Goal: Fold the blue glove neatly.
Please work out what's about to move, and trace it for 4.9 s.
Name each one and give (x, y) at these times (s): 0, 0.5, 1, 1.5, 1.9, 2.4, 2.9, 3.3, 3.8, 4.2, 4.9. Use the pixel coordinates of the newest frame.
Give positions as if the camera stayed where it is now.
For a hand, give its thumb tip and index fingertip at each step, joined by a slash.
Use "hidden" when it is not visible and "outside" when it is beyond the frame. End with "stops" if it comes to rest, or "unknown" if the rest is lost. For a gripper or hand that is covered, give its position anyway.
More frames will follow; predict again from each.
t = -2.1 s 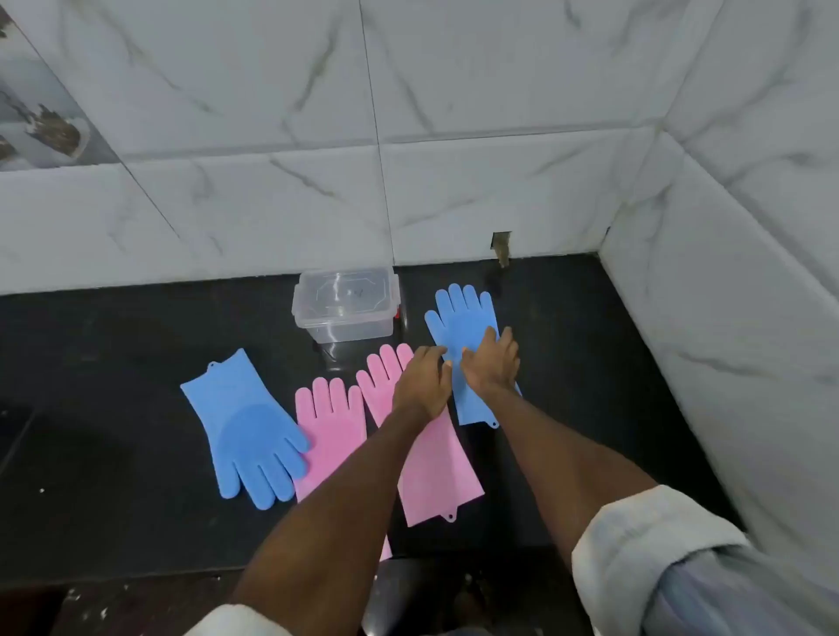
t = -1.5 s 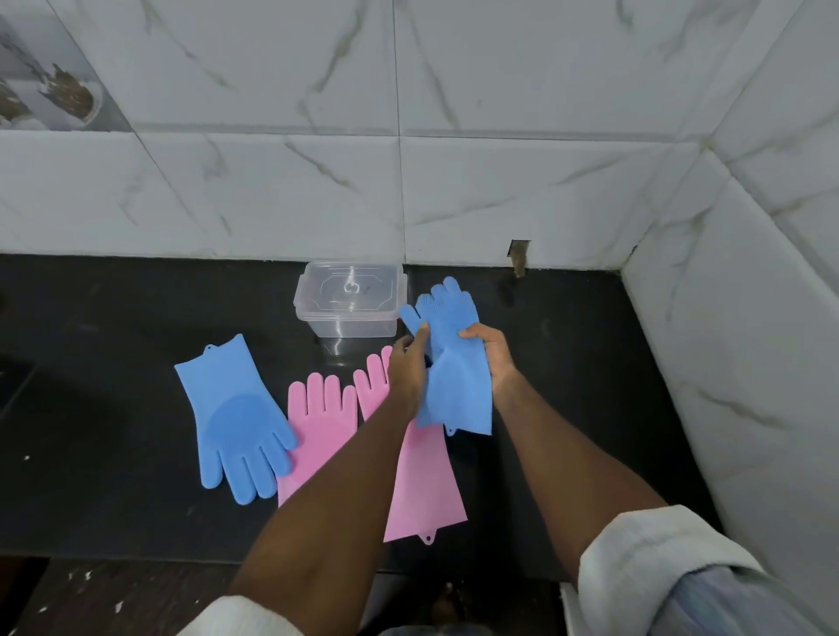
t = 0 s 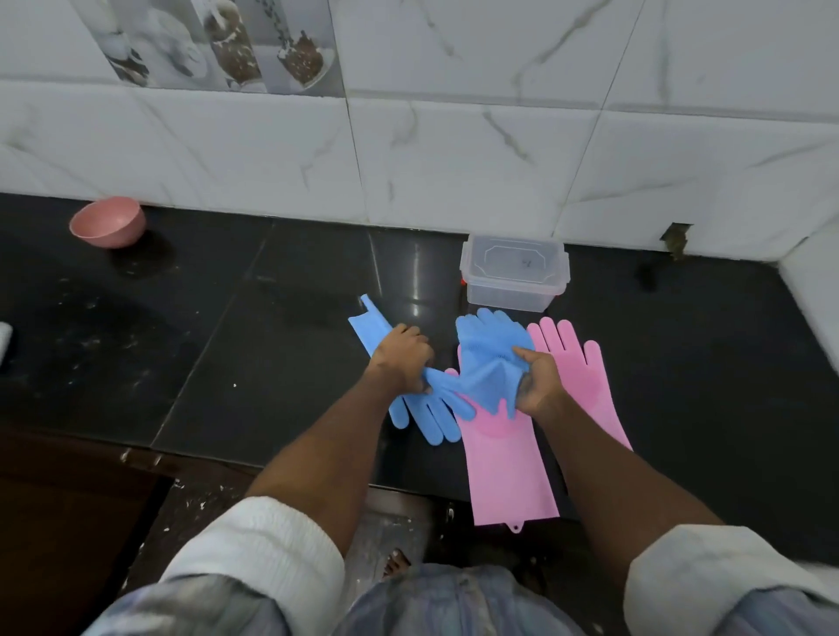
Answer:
blue silicone glove: (490, 363) (490, 361) (472, 374) (466, 358) (451, 351) (446, 357) (422, 379) (410, 391) (397, 376) stops
blue silicone glove: (409, 380) (410, 362) (412, 396) (403, 361) (399, 361) (398, 383) (387, 414) (361, 418) (356, 416) (391, 384) (395, 386)
left hand: (430, 384)/(423, 362) (400, 332)/(401, 334) (412, 371)/(413, 368) (394, 367)/(368, 354) (391, 370)/(393, 363) (406, 363)/(393, 335) (403, 332)/(420, 341) (412, 371)/(424, 366) (384, 365)/(387, 352) (377, 355)/(381, 357) (375, 362)/(363, 361)
right hand: (510, 349)/(502, 347) (510, 352)/(494, 346) (487, 369)/(477, 357) (473, 350)/(464, 350) (454, 347)/(450, 346) (456, 355)/(452, 342) (430, 346)/(422, 349) (425, 347)/(422, 344) (416, 341)/(423, 336) (429, 348)/(428, 340) (415, 359)/(448, 338)

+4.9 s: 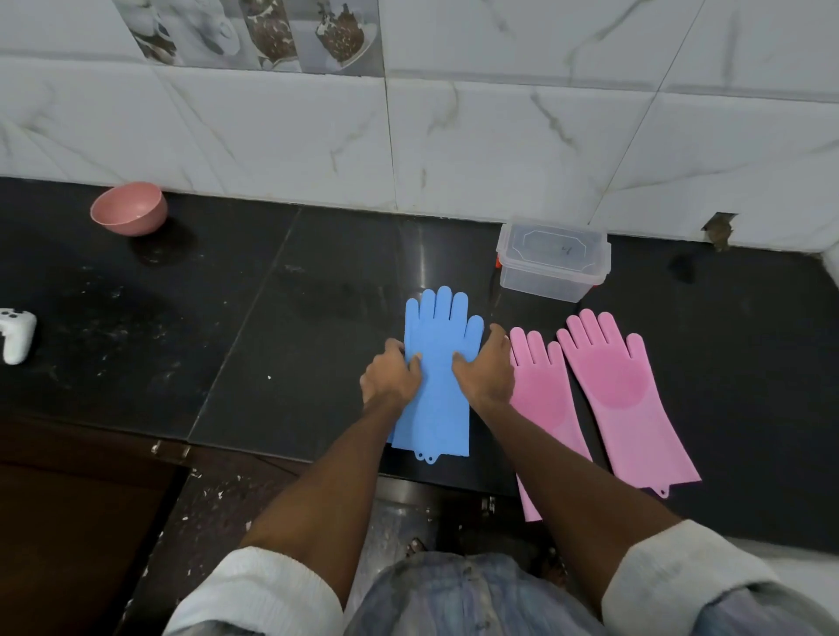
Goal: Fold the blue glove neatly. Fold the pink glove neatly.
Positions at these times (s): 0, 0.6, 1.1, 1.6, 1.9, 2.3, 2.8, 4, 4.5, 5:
pink silicone glove: (627, 401) (627, 401) (629, 391) (638, 398) (683, 383) (634, 367) (598, 387) (581, 388) stops
pink silicone glove: (547, 413) (547, 413) (555, 430) (556, 427) (600, 388) (593, 409) (580, 401) (574, 395) stops
left hand: (417, 355)/(403, 354) (469, 374)/(475, 348) (549, 370)/(546, 340) (559, 344)/(544, 341) (611, 325)/(592, 310) (604, 315)/(622, 338) (587, 382)/(586, 361) (551, 390)/(541, 385) (546, 390)/(533, 382) (540, 402)/(531, 404)
right hand: (458, 352)/(491, 331) (506, 367)/(499, 362) (609, 373)/(654, 361) (641, 360)/(640, 360) (680, 349)/(684, 346) (606, 342)/(594, 341) (610, 366)/(609, 357) (584, 380)/(616, 367) (580, 429)/(597, 387) (585, 433)/(593, 387)

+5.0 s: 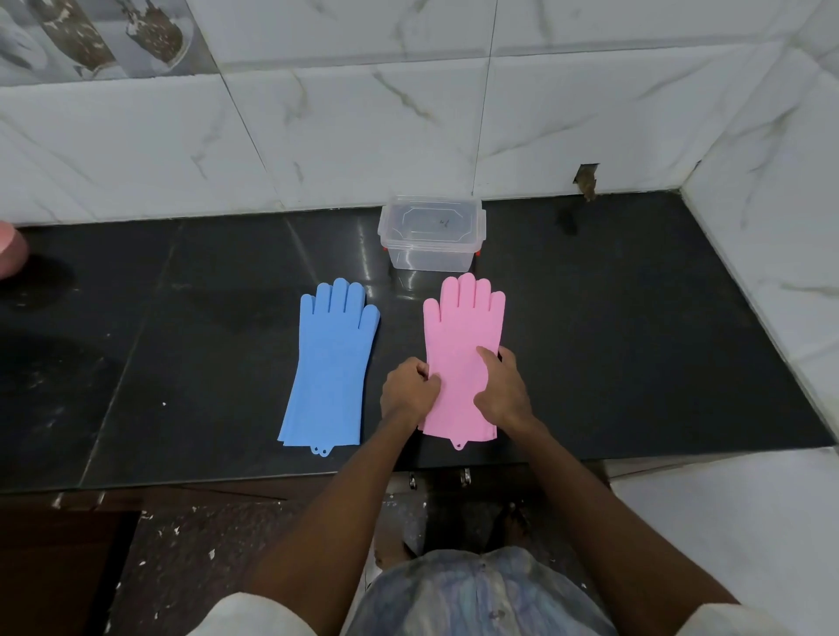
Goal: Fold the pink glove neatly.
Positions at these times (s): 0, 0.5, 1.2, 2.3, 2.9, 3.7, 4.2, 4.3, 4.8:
pink silicone glove: (461, 358) (462, 359) (462, 352) (463, 342) (459, 342) (459, 329) (476, 338) (474, 337) (468, 331)
pink silicone glove: (458, 365) (458, 365) (460, 359) (462, 352) (460, 351) (459, 338) (476, 338) (474, 337) (468, 331)
left hand: (434, 372)/(427, 376) (411, 403)/(429, 399) (425, 393)/(425, 397) (429, 359)/(426, 372) (429, 356)/(427, 373) (420, 356)/(419, 358) (446, 330)/(437, 345) (444, 328)/(437, 345) (444, 325)/(434, 326)
right hand: (481, 393)/(484, 349) (484, 431)/(477, 410) (498, 408)/(491, 403) (503, 353)/(505, 356) (497, 360)/(487, 344) (497, 355)/(486, 353) (505, 327)/(507, 334) (503, 322)/(508, 328) (496, 310)/(504, 309)

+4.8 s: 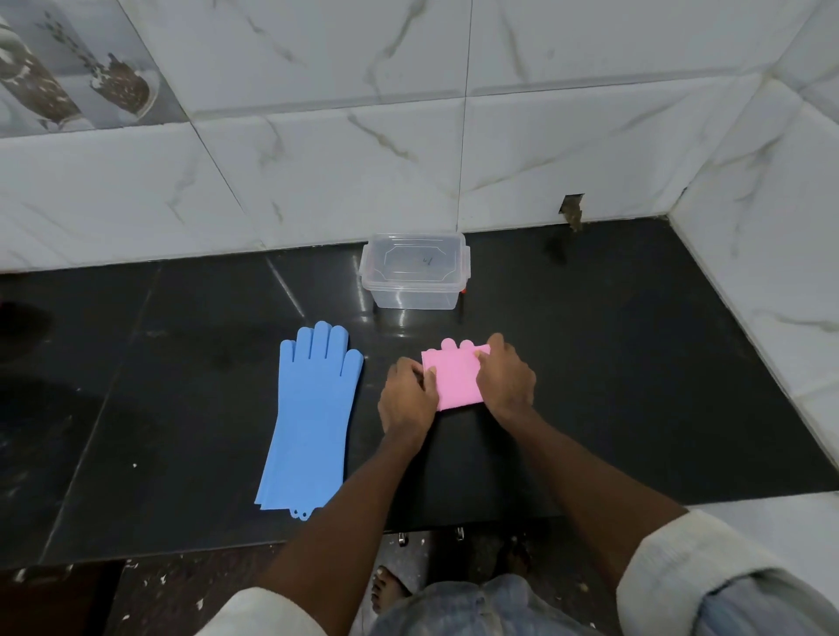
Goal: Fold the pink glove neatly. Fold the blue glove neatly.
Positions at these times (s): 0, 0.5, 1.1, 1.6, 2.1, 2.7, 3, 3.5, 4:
blue silicone glove: (312, 418) (312, 418) (312, 418) (314, 414) (333, 421) (342, 421) (337, 412) stops
blue silicone glove: (307, 424) (307, 424) (307, 424) (313, 420) (330, 427) (342, 427) (338, 423) stops
pink silicone glove: (455, 375) (465, 373) (436, 384) (457, 381) stops
pink silicone glove: (455, 375) (465, 373) (436, 384) (457, 381) stops
left hand: (430, 371)/(419, 372) (466, 372)/(452, 335) (416, 381)/(416, 361) (287, 449)/(266, 428) (302, 452)/(297, 419) (318, 464)/(316, 464) (301, 446)/(297, 472) (306, 434)/(304, 436) (310, 436)/(288, 429)
right hand: (483, 353)/(491, 351) (471, 357)/(471, 326) (458, 372)/(448, 352) (328, 448)/(341, 422) (367, 434)/(363, 421) (377, 463)/(365, 449) (372, 458)/(372, 449) (371, 407)/(377, 423) (377, 424)/(377, 408)

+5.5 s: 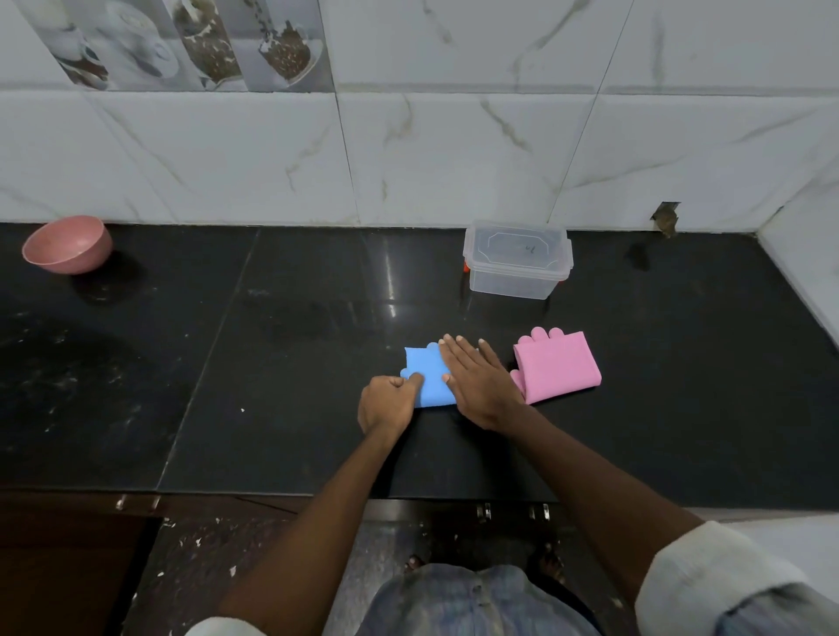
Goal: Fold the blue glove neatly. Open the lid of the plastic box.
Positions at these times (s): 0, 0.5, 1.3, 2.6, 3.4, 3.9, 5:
blue silicone glove: (430, 376) (444, 371) (515, 349) stops
blue silicone glove: (430, 376) (444, 371) (515, 349) stops
clear plastic box with lid: (516, 260) (516, 260) (516, 260) (509, 297) (521, 297) stops
left hand: (416, 377)/(403, 408) (446, 373)/(438, 340) (500, 307)/(507, 290) (486, 285)/(458, 290) (482, 290)/(460, 282) (468, 320)/(477, 319) (488, 289)/(470, 287)
right hand: (449, 374)/(444, 341) (447, 370)/(442, 339) (522, 325)/(515, 321) (543, 289)/(563, 289) (484, 316)/(473, 273) (473, 317)/(478, 273) (508, 287)/(519, 253)

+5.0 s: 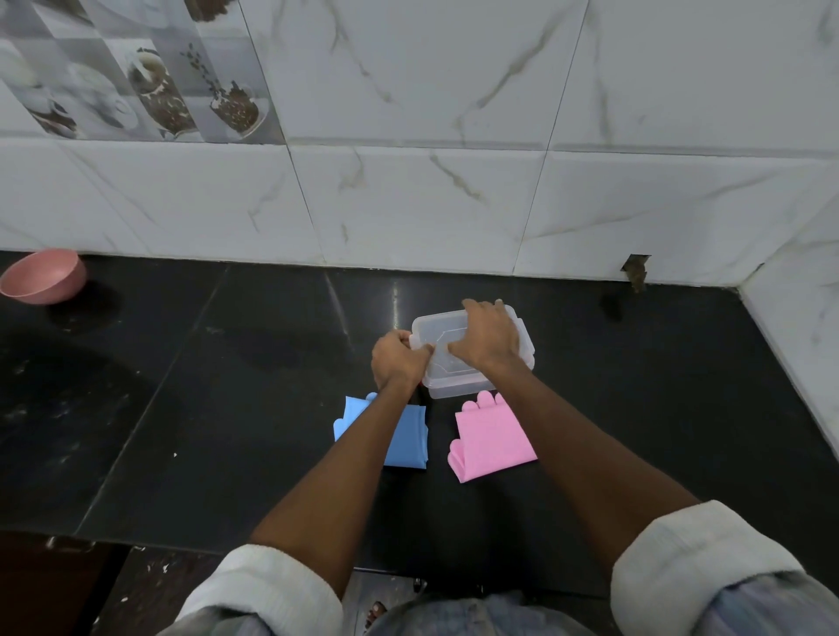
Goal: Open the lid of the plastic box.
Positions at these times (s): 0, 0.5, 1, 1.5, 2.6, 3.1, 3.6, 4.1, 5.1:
clear plastic box with lid: (469, 349) (470, 351) (471, 353) (472, 351) (464, 350) (463, 347) (482, 355) (476, 367) (474, 366)
left hand: (429, 344)/(413, 340) (440, 340)/(411, 346) (436, 341)/(408, 347) (434, 335)/(415, 335) (420, 353)/(397, 352) (418, 347)/(405, 349) (431, 359)/(426, 359) (412, 365)/(416, 365) (423, 354)/(430, 352)
right hand: (448, 344)/(465, 308) (436, 395)/(445, 314) (444, 400)/(426, 326) (423, 398)/(425, 319) (453, 390)/(430, 323) (439, 387)/(430, 317) (423, 395)/(404, 348) (439, 387)/(420, 340) (431, 378)/(418, 342)

